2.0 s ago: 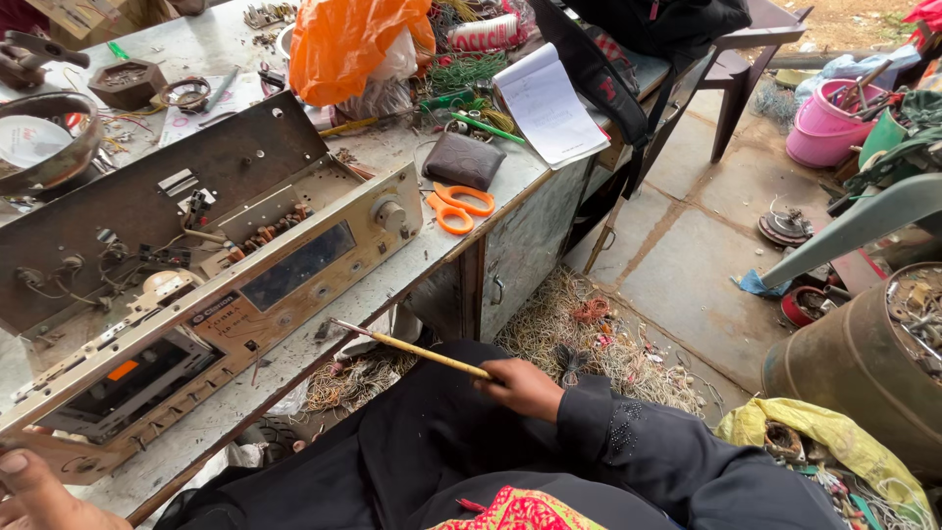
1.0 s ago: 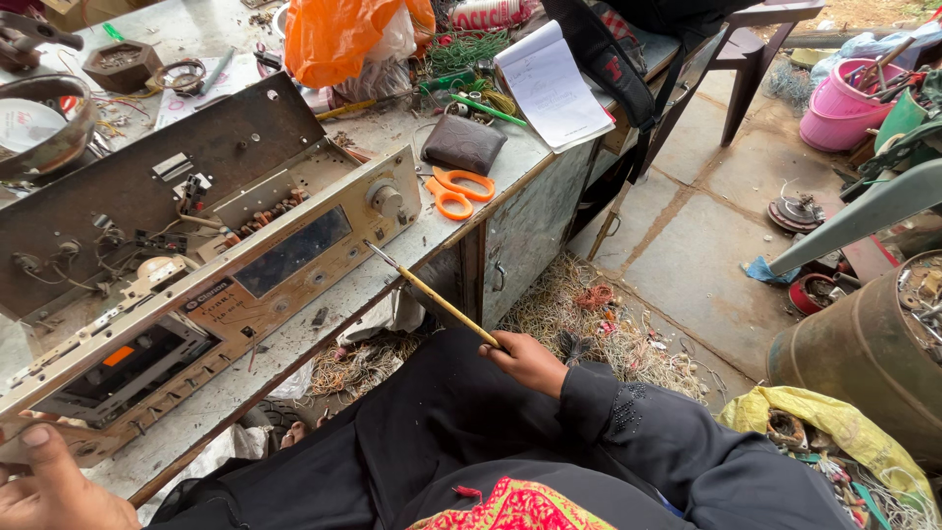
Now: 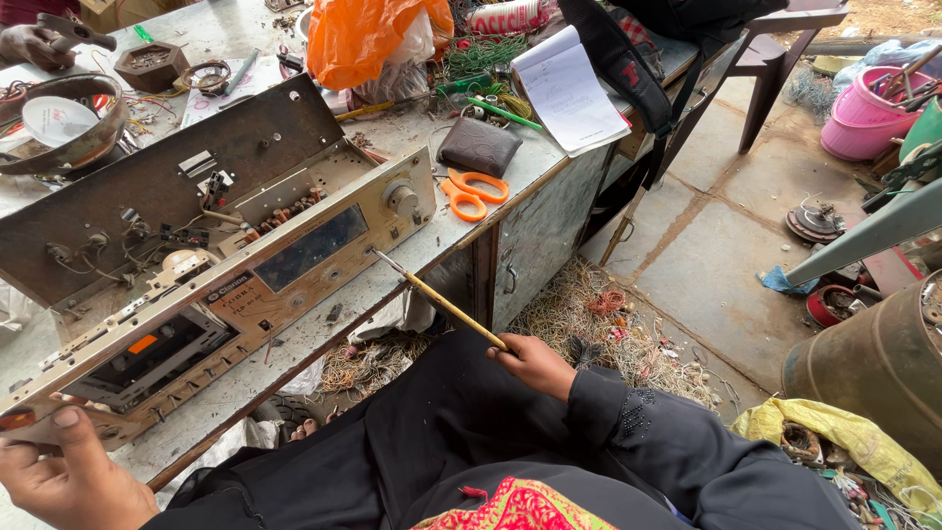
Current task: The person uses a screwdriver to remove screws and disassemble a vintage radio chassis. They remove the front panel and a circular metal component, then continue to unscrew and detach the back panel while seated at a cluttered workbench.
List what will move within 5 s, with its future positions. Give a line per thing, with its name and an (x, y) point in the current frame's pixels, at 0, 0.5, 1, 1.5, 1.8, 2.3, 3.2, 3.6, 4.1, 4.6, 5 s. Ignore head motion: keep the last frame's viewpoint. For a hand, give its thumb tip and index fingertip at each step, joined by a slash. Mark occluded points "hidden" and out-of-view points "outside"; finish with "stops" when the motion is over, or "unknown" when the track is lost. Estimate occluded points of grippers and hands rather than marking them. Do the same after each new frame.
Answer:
left hand: (83, 423)/(72, 429) (84, 415)/(62, 422) (90, 411)/(80, 427) (89, 413)/(78, 424) (86, 414)/(70, 420) (90, 417)/(78, 425) (89, 412)/(82, 429) (93, 417)/(84, 426) (103, 420)/(92, 429) (98, 406)/(82, 418) (97, 410)/(87, 425)

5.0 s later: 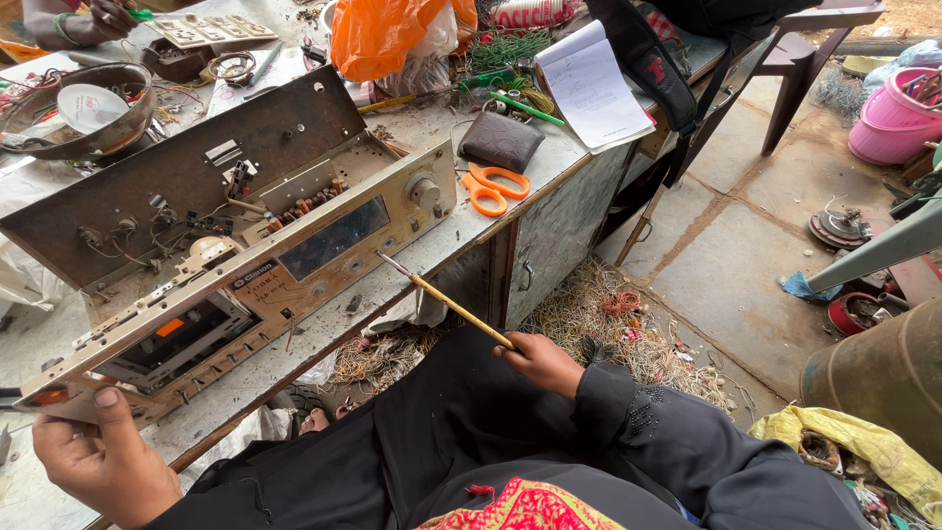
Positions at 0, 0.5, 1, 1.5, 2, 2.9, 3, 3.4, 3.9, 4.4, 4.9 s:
left hand: (111, 394)/(100, 408) (113, 396)/(102, 403) (114, 396)/(104, 406) (109, 393)/(94, 401) (104, 386)/(83, 396) (108, 397)/(85, 403) (110, 400)/(95, 406) (104, 388)/(83, 400) (106, 392)/(90, 402) (108, 399)/(99, 407) (103, 389)/(83, 396)

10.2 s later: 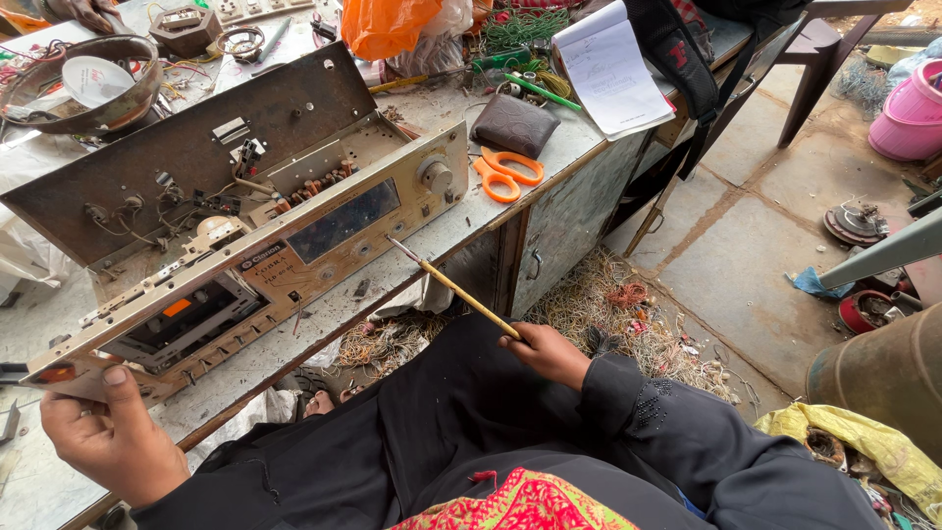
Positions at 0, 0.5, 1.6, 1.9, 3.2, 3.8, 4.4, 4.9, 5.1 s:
long yellow screwdriver with green handle: (462, 294) (462, 294) (463, 294) (462, 295) (483, 261) (530, 231) (475, 303) (459, 317) (520, 274)
vintage metal radio cassette chassis: (244, 225) (244, 225) (245, 225) (245, 226) (228, 239) (270, 235) (288, 229) (296, 225) (295, 223)
left hand: (114, 367)/(97, 376) (121, 374)/(101, 380) (122, 378)/(105, 385) (118, 374)/(105, 384) (152, 362)/(69, 364) (201, 307)/(157, 286) (195, 302)/(161, 283) stops
right hand: (501, 343)/(507, 347) (501, 344)/(507, 346) (502, 343)/(507, 345) (501, 343)/(506, 344) (516, 322)/(516, 320) (546, 301)/(537, 303) (522, 364)/(510, 329) (530, 358)/(513, 320) (550, 342)/(539, 306)

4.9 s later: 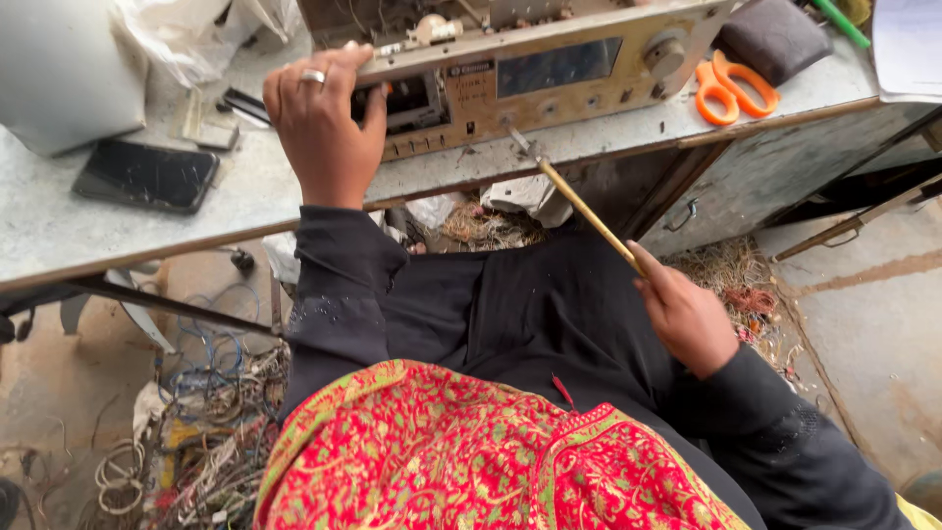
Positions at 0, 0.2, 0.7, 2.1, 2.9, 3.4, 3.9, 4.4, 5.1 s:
long yellow screwdriver with green handle: (592, 218) (684, 198) (590, 203) (705, 163) (815, 74) outside outside outside outside
vintage metal radio cassette chassis: (493, 52) (493, 49) (495, 45) (478, 35) (478, 41) (478, 41) (478, 47) (467, 35) (428, 19)
left hand: (379, 89)/(365, 55) (376, 93)/(365, 57) (378, 89)/(364, 52) (377, 93)/(361, 63) (388, 118)/(354, 69) (263, 3)/(235, 4) outside/(300, 15) outside outside
right hand: (642, 287)/(645, 244) (677, 279)/(685, 238) (660, 276)/(655, 242) (687, 249)/(688, 227) (772, 184)/(803, 145) outside outside outside (614, 16)/(622, 5)

